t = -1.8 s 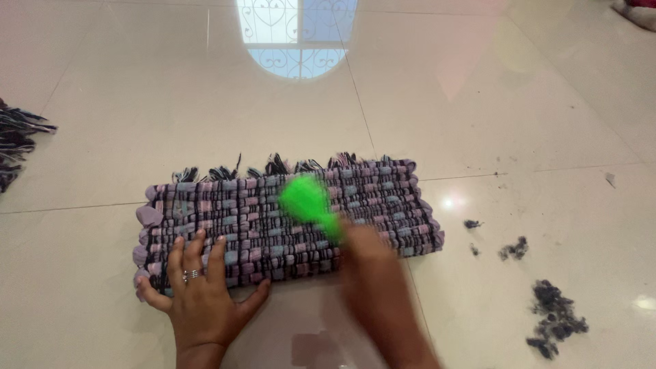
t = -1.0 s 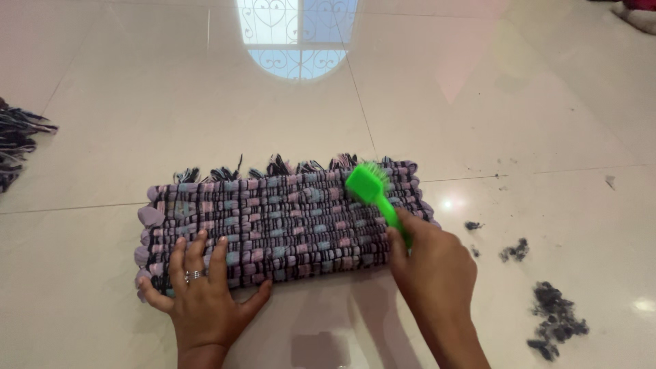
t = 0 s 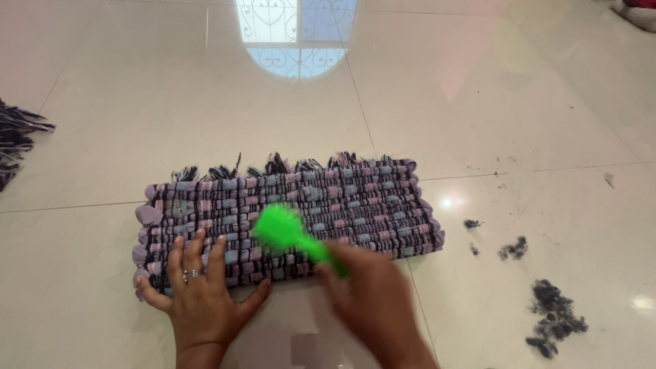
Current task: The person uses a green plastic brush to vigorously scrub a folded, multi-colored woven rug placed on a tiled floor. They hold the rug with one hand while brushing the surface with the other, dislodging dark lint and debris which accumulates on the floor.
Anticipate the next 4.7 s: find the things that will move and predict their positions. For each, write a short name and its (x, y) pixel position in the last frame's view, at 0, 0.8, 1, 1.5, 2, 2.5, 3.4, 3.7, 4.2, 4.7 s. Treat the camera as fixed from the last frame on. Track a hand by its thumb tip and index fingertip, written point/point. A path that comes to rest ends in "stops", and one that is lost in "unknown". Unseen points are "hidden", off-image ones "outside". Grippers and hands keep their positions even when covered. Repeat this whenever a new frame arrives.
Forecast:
green plastic brush: (305, 244) (403, 205) (368, 203) (443, 198) (457, 198) (403, 187) (373, 196) (417, 201) (388, 223) (374, 247)
left hand: (266, 282)/(220, 244) (264, 284)/(218, 243) (265, 285)/(220, 245) (265, 285)/(221, 245) (263, 285)/(220, 247) (263, 286)/(217, 249) (264, 285)/(220, 246) (265, 283)/(221, 246) (263, 287)/(219, 249) (251, 285)/(215, 248)
right hand: (321, 269)/(321, 247) (413, 230)/(419, 216) (383, 231)/(372, 218) (448, 225)/(450, 217) (463, 221)/(462, 213) (417, 208)/(418, 198) (388, 227)/(384, 214) (432, 219)/(437, 210) (411, 247)/(414, 236) (390, 276)/(393, 260)

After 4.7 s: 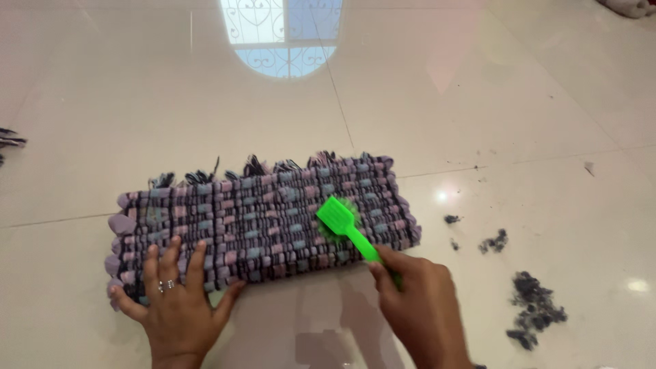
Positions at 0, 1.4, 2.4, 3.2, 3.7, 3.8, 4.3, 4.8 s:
green plastic brush: (356, 238) (360, 205) (333, 213) (290, 273) (371, 225) (327, 246) (365, 220) (353, 243)
left hand: (238, 283)/(199, 248) (235, 276)/(197, 240) (236, 277)/(198, 240) (235, 275)/(196, 241) (254, 271)/(210, 233) (285, 272)/(265, 210) (294, 259)/(286, 196) (261, 202)/(264, 183)
right hand: (373, 265)/(375, 249) (369, 245)/(367, 225) (348, 260)/(348, 235) (321, 292)/(328, 278) (394, 241)/(407, 242) (363, 255)/(374, 250) (392, 237)/(402, 236) (382, 252)/(389, 240)

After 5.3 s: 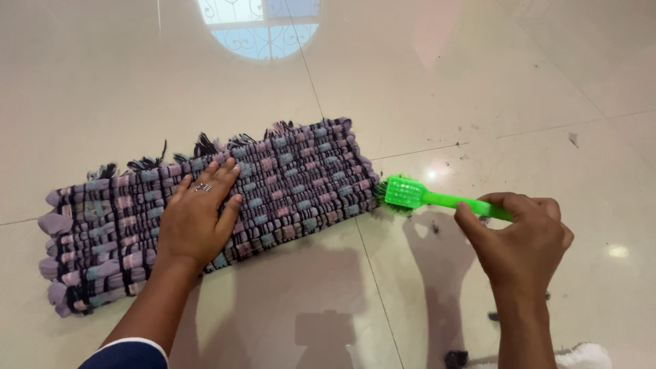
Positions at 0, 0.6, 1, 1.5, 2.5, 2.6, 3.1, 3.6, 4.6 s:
green plastic brush: (441, 200) (472, 201) (436, 191) (303, 246) (434, 189) (445, 178) (446, 170) (462, 179) (415, 187)
folded purple woven rug: (213, 208) (213, 208) (213, 208) (213, 208) (213, 208) (213, 208) (221, 224) (226, 243) (221, 247)
left hand: (237, 196)/(237, 168) (239, 203)/(236, 168) (232, 201)/(236, 169) (228, 194)/(237, 169) (239, 206)/(234, 168) (239, 208)/(235, 169) (244, 227)/(239, 188) (258, 224)/(242, 203) (278, 194)/(277, 185)
right hand: (462, 212)/(484, 207) (483, 204)/(496, 213) (454, 206)/(473, 207) (333, 255)/(341, 240) (446, 205)/(461, 213) (461, 194)/(476, 203) (450, 187)/(463, 196) (476, 193)/(491, 201) (451, 205)/(448, 202)

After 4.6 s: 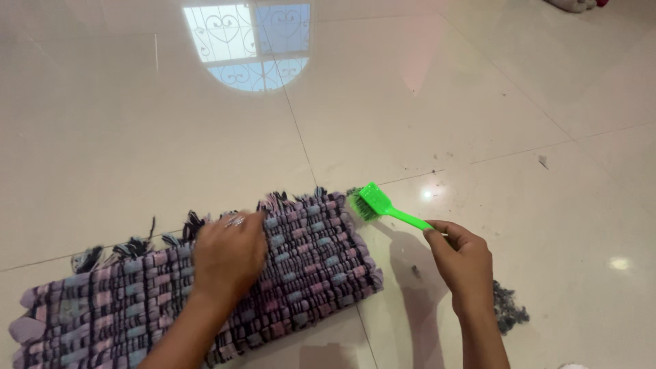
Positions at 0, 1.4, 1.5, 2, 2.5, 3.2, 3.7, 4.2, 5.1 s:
green plastic brush: (395, 213) (418, 226) (418, 229) (442, 216) (427, 222) (425, 224) (440, 224) (434, 235) (437, 227)
left hand: (259, 234)/(258, 224) (393, 217)/(387, 209) (391, 215)/(388, 210) (387, 222)/(395, 210) (398, 212)/(395, 203) (402, 216)/(403, 211) (386, 207)/(387, 202) (385, 216)/(396, 193) (392, 212)/(390, 205)
right hand: (430, 230)/(428, 226) (431, 239)/(424, 240) (431, 241)/(424, 242) (454, 230)/(451, 229) (438, 234)/(438, 223) (436, 236)/(436, 229) (453, 239)/(451, 232) (448, 246)/(441, 236) (454, 241)/(453, 232)

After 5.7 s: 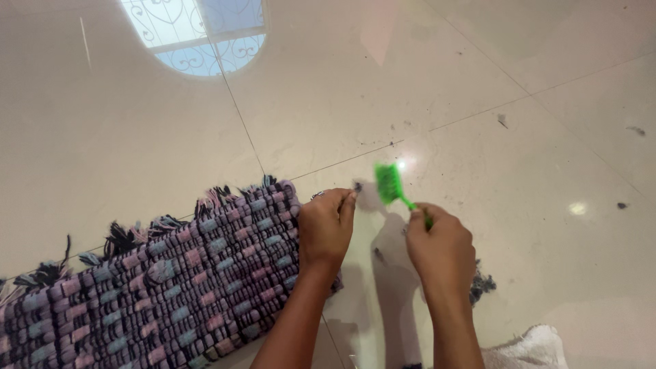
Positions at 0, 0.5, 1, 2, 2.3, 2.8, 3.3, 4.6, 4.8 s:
green plastic brush: (404, 201) (373, 196) (322, 205) (294, 250) (320, 213) (358, 202) (326, 197) (286, 229) (170, 323)
folded purple woven rug: (171, 291) (171, 291) (145, 316) (136, 212) (129, 208) (145, 248) (165, 215) (179, 216) (179, 216)
left hand: (352, 194)/(351, 192) (328, 245)/(321, 227) (251, 330)/(248, 260) (34, 149)/(65, 152) (26, 238)/(46, 200) (86, 289)/(111, 301) (55, 300)/(38, 315) (150, 328)/(78, 296) (149, 332)/(78, 295)
right hand: (417, 216)/(415, 211) (384, 209)/(386, 206) (326, 215)/(329, 211) (286, 251)/(281, 259) (315, 209)/(299, 202) (351, 208)/(346, 205) (325, 206)/(324, 191) (284, 244)/(291, 225) (185, 335)/(187, 314)

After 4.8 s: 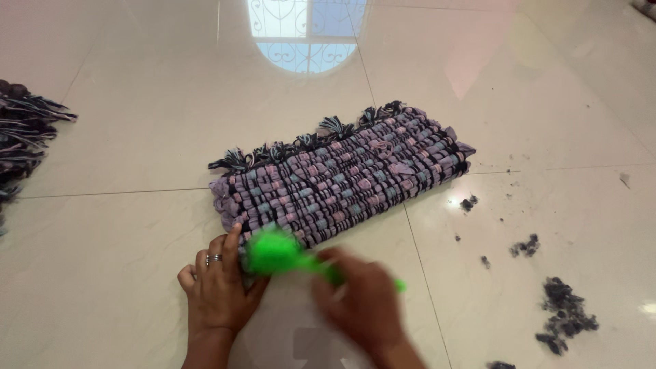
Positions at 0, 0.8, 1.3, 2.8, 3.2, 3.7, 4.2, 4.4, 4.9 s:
green plastic brush: (310, 264) (401, 231) (358, 240) (328, 237) (423, 200) (391, 212) (314, 242) (378, 202) (408, 192)
left hand: (269, 273)/(235, 224) (267, 270)/(234, 223) (268, 270)/(234, 223) (268, 270)/(233, 223) (268, 271)/(232, 223) (270, 269)/(231, 224) (262, 263)/(231, 225) (263, 264)/(233, 228) (266, 264)/(234, 240)
right hand: (319, 278)/(323, 262) (403, 241)/(410, 229) (362, 249)/(368, 237) (345, 257)/(344, 235) (427, 219)/(433, 208) (404, 228)/(412, 215) (334, 263)/(336, 242) (385, 229)/(395, 213) (416, 220)/(422, 205)

